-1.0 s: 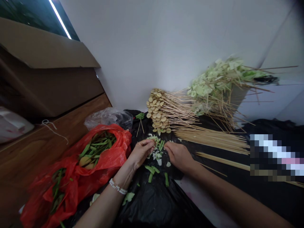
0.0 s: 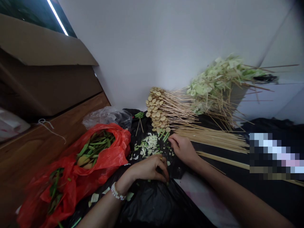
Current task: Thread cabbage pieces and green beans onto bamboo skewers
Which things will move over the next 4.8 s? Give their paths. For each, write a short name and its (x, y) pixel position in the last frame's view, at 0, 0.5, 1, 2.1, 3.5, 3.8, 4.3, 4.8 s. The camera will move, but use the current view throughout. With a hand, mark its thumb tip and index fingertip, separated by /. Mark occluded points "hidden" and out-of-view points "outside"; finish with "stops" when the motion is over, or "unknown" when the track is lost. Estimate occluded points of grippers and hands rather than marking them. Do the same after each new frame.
bamboo skewer with green beans: (166, 136) (166, 137) (163, 141) (162, 145) (163, 145) (162, 145) (163, 147) (166, 139)
green bean piece: (168, 181) (169, 170) (149, 139) (151, 142) (154, 143) (155, 143) (156, 143) (159, 136)
left hand: (170, 186)/(171, 184) (170, 172)/(172, 170) (150, 138)/(149, 137) (152, 140)/(151, 139) (154, 142)/(152, 141) (154, 143)/(152, 142) (155, 143)/(153, 142) (155, 176)/(156, 170)
right hand: (170, 139)/(169, 143) (171, 139)/(169, 143) (168, 142)/(166, 145) (166, 146)/(165, 151) (167, 147)/(167, 152) (166, 147)/(166, 151) (167, 147)/(168, 154) (170, 141)/(169, 146)

